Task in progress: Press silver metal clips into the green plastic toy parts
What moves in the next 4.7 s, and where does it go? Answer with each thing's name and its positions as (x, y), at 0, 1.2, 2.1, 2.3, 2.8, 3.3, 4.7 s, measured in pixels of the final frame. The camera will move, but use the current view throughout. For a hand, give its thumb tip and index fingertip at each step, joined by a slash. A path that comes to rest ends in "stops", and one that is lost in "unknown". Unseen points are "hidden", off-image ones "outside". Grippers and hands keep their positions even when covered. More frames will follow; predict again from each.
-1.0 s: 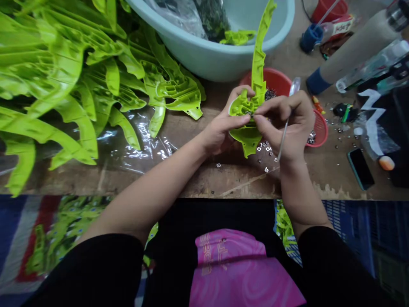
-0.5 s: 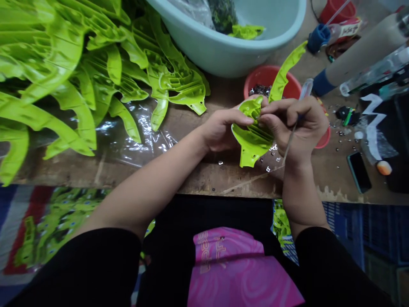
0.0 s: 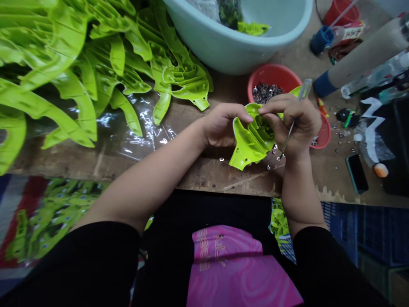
green plastic toy part: (256, 135) (253, 136) (268, 102) (260, 99) (263, 101) (266, 102) (271, 113)
small screwdriver with blue handle: (295, 118) (297, 123) (278, 108) (273, 103) (271, 110) (275, 116) (317, 92)
left hand: (251, 120)/(268, 123) (250, 119)/(269, 121) (255, 119)/(261, 93) (249, 112)/(254, 87) (263, 110)/(258, 92) (264, 106)/(250, 94) (268, 112)/(260, 100)
right hand: (262, 117)/(279, 128) (256, 129)/(280, 129) (294, 99)/(292, 93) (277, 100)/(270, 105) (264, 109)/(266, 113) (261, 114)/(279, 98) (276, 115)/(299, 106)

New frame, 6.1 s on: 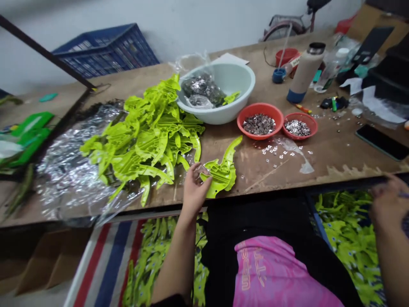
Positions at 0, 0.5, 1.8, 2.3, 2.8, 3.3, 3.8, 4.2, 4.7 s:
green plastic toy part: (222, 173) (233, 115) (235, 120) (234, 120) (235, 121) (235, 121) (240, 124) stops
small screwdriver with blue handle: hidden (256, 132) (267, 118) (256, 122) (259, 123) (299, 103) (295, 114) (294, 116) (304, 112)
left hand: (213, 175)/(203, 163) (236, 131)/(228, 124) (236, 130)/(229, 109) (242, 133)/(233, 114) (249, 137)/(236, 121) (240, 134)/(231, 114) (236, 133)/(233, 110) (236, 134)/(238, 115) (237, 135)/(239, 118)
right hand: (378, 172)/(369, 158) (257, 135)/(250, 134) (254, 120)/(263, 117) (237, 123)/(253, 121) (241, 126)/(243, 123) (264, 120)/(272, 115) (295, 122)/(295, 115) (295, 122)/(294, 116) (299, 118)/(300, 111)

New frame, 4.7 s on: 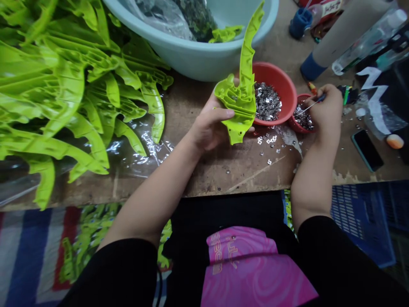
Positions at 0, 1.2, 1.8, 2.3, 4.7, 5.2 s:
green plastic toy part: (240, 98) (249, 115) (247, 118) (249, 121) (244, 98) (247, 98)
small screwdriver with blue handle: (318, 101) (307, 106) (299, 106) (294, 107) (259, 104) (264, 109)
left hand: (236, 116)/(241, 82) (238, 132)/(255, 100) (238, 133)/(256, 103) (238, 136)/(258, 107) (239, 104)/(234, 86) (243, 102)/(239, 88)
right hand: (307, 106)/(316, 98) (274, 101)/(301, 97) (266, 101)/(293, 97) (259, 108)/(288, 97) (257, 105)/(268, 120) (245, 110)/(267, 120)

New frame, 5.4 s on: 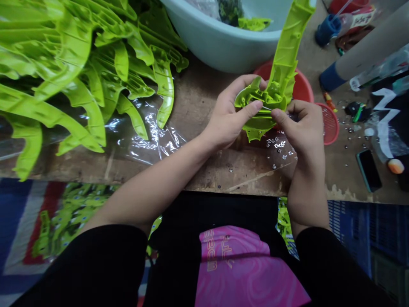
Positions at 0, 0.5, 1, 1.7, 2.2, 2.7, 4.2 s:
green plastic toy part: (151, 56) (151, 56) (151, 56) (151, 56) (151, 56) (151, 56) (245, 75)
small screwdriver with blue handle: (285, 113) (285, 107) (296, 97) (340, 111) hidden hidden hidden
left hand: (266, 104)/(262, 87) (265, 99)/(262, 91) (268, 106)/(255, 96) (249, 98)/(256, 90) (239, 166)/(247, 136) (163, 130)/(166, 119) (238, 96)/(249, 49)
right hand: (266, 111)/(284, 123) (265, 111)/(283, 102) (305, 99)/(306, 107) (336, 75)/(296, 81) unknown

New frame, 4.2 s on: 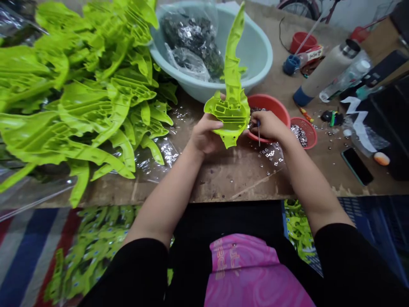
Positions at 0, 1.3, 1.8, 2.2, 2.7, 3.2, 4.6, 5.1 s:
green plastic toy part: (231, 109) (241, 118) (241, 117) (241, 116) (239, 116) (233, 116) (248, 129) (247, 127)
small screwdriver with blue handle: hidden (266, 136) (268, 131) (270, 129) (291, 125) (306, 123) (271, 139) (269, 136)
left hand: (226, 126)/(229, 97) (246, 139)/(238, 114) (247, 137)/(237, 118) (246, 139)/(240, 118) (243, 135)/(235, 111) (232, 123)/(230, 98) (247, 136)/(249, 115) (248, 133)/(249, 116)

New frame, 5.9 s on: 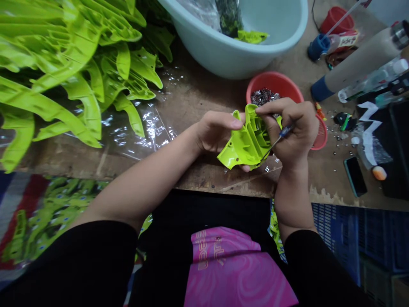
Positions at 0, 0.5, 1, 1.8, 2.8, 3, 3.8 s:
green plastic toy part: (251, 138) (259, 131) (254, 102) (258, 103) (257, 100) (257, 99) (258, 104)
small screwdriver with blue handle: (282, 136) (309, 124) (278, 100) (277, 110) (273, 116) (281, 111) (303, 111)
left hand: (243, 126)/(269, 131) (248, 123)/(271, 120) (252, 99)/(252, 84) (259, 99)/(254, 90) (258, 103)/(250, 93) (255, 102)/(248, 90) (245, 91)/(245, 90)
right hand: (262, 118)/(275, 128) (304, 114)/(295, 111) (266, 112)/(259, 97) (261, 110)/(275, 78) (256, 113)/(271, 90) (280, 98)/(274, 85) (299, 91)/(285, 91)

